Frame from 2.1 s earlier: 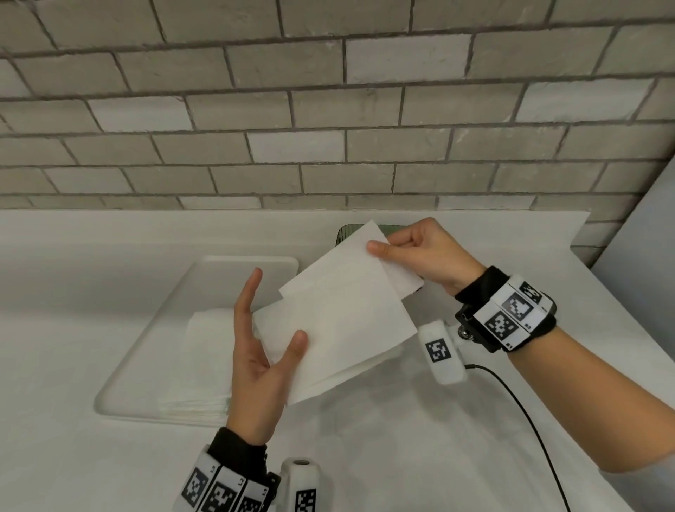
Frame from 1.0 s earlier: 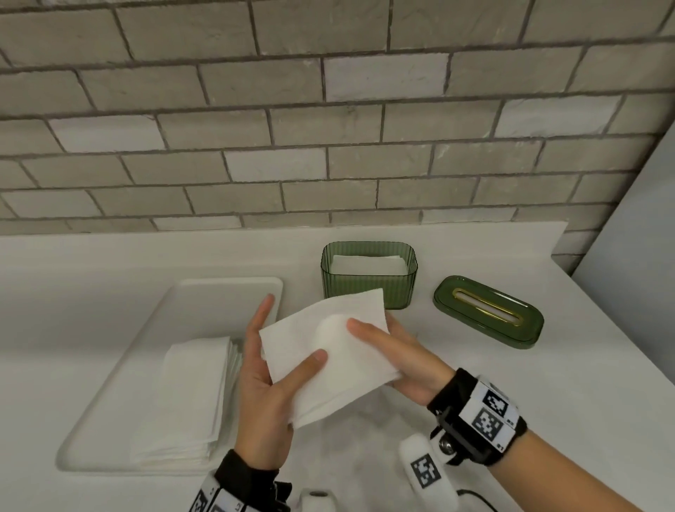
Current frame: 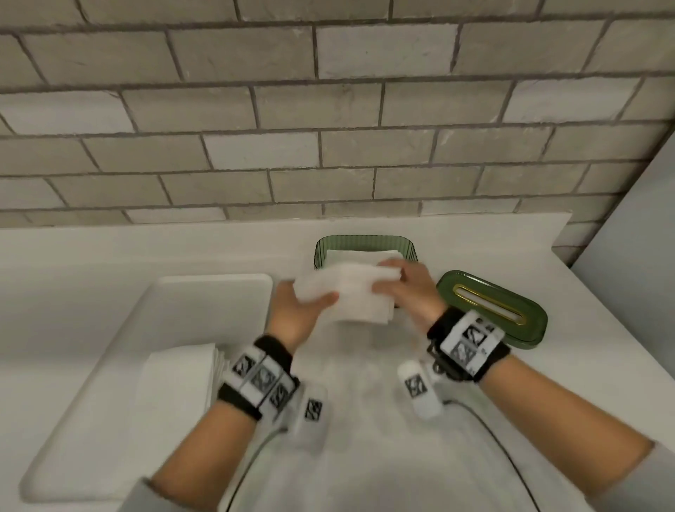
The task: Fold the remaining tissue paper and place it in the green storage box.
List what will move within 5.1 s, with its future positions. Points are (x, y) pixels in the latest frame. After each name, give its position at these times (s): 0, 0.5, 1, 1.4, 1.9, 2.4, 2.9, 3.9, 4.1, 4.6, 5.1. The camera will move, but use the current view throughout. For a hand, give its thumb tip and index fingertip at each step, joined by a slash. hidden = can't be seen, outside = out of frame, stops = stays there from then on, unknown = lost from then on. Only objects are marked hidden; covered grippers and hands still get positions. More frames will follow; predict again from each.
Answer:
stack of white tissues: (348, 291) (368, 258) (381, 259) (364, 260) stops
stack of white tissues: hidden hidden hidden (486, 469) (474, 498) (472, 504) (429, 457) (380, 430) (376, 420) (348, 396) (370, 401)
left hand: (334, 295)/(325, 284) (346, 259)/(340, 230) (374, 278)/(373, 275) (434, 454)/(401, 404) (442, 502)/(386, 445) (404, 476)/(397, 442) (425, 435)/(423, 393) (371, 408)/(375, 387) (369, 424)/(375, 397) (323, 387)/(342, 364) (353, 390)/(363, 352)
right hand: (372, 293)/(371, 274) (393, 253)/(394, 235) (417, 263)/(420, 269) (594, 467)/(581, 415) outside/(563, 511) (555, 510)/(561, 506) (452, 427)/(451, 405) (421, 370)/(428, 369) (430, 345)/(438, 345) (538, 338)/(493, 321) (423, 366)/(401, 362)

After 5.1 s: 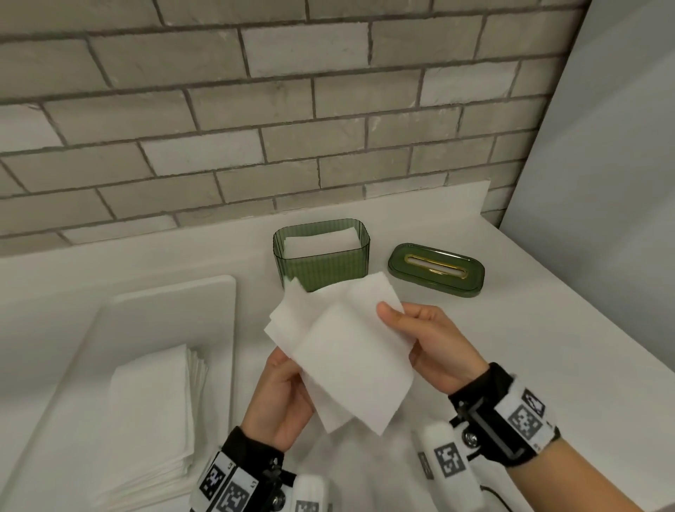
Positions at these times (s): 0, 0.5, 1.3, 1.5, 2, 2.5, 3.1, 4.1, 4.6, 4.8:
stack of white tissues: (343, 350) (324, 353) (340, 363) (342, 361) (339, 370) (285, 357) (321, 365) (333, 382) (348, 369) (345, 369)
left hand: (325, 338)/(331, 314) (323, 341)/(322, 325) (304, 340)/(331, 333) (293, 325)/(336, 331) (325, 351)/(325, 341) (270, 345)/(274, 334) (301, 334)/(307, 322) (287, 333)/(306, 337) (301, 332)/(327, 330) (301, 330)/(328, 328)
right hand: (382, 310)/(364, 314) (422, 270)/(417, 267) (361, 340)/(349, 344) (377, 344)/(362, 337) (373, 337)/(368, 348) (421, 348)/(432, 322) (382, 276)/(393, 223) (326, 370)/(322, 363) (340, 340)/(351, 332) (346, 331)/(368, 310)

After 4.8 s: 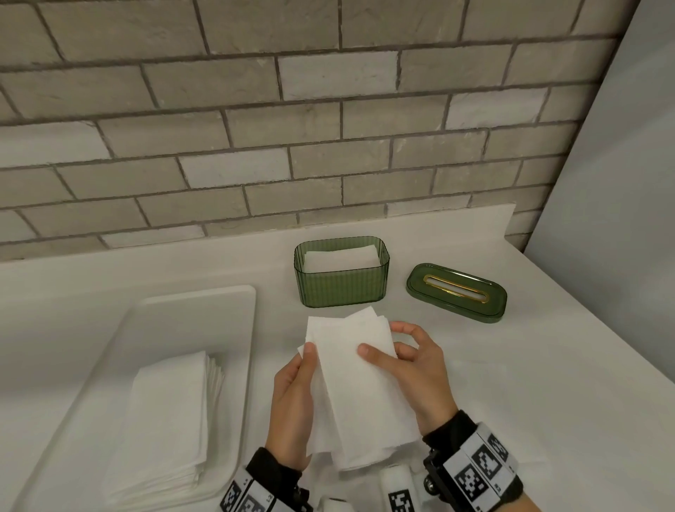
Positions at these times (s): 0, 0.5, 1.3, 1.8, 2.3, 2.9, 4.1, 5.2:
stack of white tissues: (359, 389) (359, 380) (357, 377) (343, 376) (340, 372) (351, 367) (352, 330) (363, 342)
left hand: (317, 346)/(344, 346) (310, 341)/(335, 341) (303, 336)/(335, 335) (318, 347)/(327, 337) (310, 345)/(327, 339) (297, 337)/(326, 341) (356, 339)/(352, 320) (364, 345)/(358, 337)
right hand: (362, 350)/(384, 331) (387, 334)/(391, 329) (381, 328)/(385, 330) (355, 356)/(361, 369) (346, 361)/(349, 342) (368, 341)/(359, 336) (361, 337)/(362, 321) (367, 346)/(377, 324)

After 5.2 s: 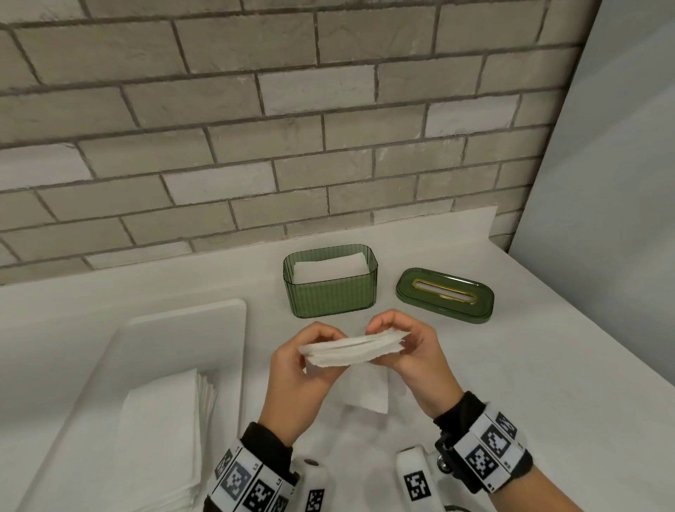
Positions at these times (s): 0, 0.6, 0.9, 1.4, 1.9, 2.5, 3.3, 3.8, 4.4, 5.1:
stack of white tissues: (353, 350) (266, 327) (248, 364) (250, 347) (298, 380) (283, 422) (346, 406) (268, 408) (293, 411) (317, 381)
left hand: (355, 354)/(348, 345) (257, 316)/(244, 300) (236, 332)/(172, 291) (272, 362)/(257, 330) (285, 367)/(266, 329) (281, 412)/(232, 350) (338, 383)/(340, 359) (249, 388)/(252, 369) (281, 387)/(237, 354) (251, 364)/(299, 348)
right hand: (358, 355)/(366, 332) (371, 335)/(359, 347) (363, 397)/(344, 357) (329, 351)/(315, 328) (358, 332)/(369, 309) (488, 421)/(479, 385) (359, 395)/(356, 301) (447, 338)/(446, 329) (391, 348)/(402, 337) (339, 352)/(335, 303)

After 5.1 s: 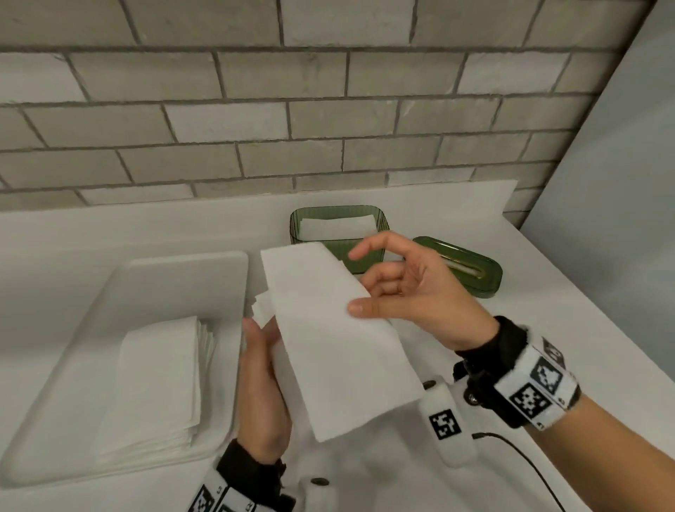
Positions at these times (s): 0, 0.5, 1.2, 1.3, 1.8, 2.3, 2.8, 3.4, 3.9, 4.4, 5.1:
stack of white tissues: (329, 340) (317, 388) (369, 445) (365, 448) (369, 434) (363, 417) (352, 199) (348, 213) (344, 227) stops
left hand: (259, 316)/(310, 304) (321, 359)/(259, 306) (353, 422)/(336, 412) (358, 428)/(346, 397) (345, 422)/(345, 396) (362, 436)/(342, 397) (315, 216)/(313, 205) (335, 217)/(329, 224) (340, 265)/(337, 271) (355, 361)/(325, 339) (325, 327)/(319, 320)
right hand: (354, 312)/(353, 261) (347, 373)/(366, 311) (378, 408)/(400, 400) (375, 420)/(396, 400) (386, 412)/(406, 400) (373, 442)/(377, 414) (369, 205)/(376, 200) (352, 218)/(358, 211) (374, 254)/(384, 258) (372, 335)/(390, 324) (400, 282)/(395, 257)

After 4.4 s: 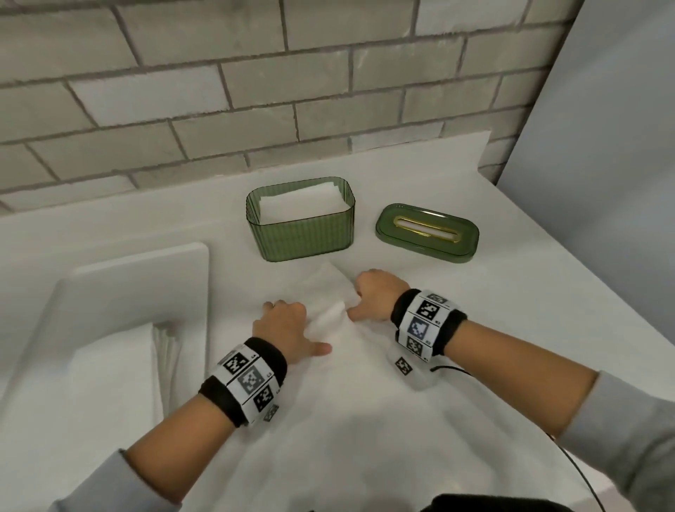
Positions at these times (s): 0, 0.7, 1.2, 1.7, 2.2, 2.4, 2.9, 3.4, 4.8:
stack of white tissues: (325, 311) (324, 317) (265, 303) (278, 356) (302, 375) (305, 365) (306, 369) (299, 360) (261, 374)
left hand: (331, 347)/(298, 327) (292, 317)/(285, 311) (231, 294)/(235, 280) (229, 310)/(276, 300) (265, 331)/(291, 323) (252, 326)/(283, 315) (236, 318)/(295, 311) (296, 340)/(292, 313) (227, 341)/(271, 329)
right hand: (347, 317)/(364, 304) (368, 259)/(360, 232) (372, 229)/(378, 152) (309, 346)/(319, 295) (311, 339)/(325, 314) (319, 334)/(325, 301) (306, 345)/(317, 307) (309, 330)/(297, 330) (298, 349)/(297, 383)

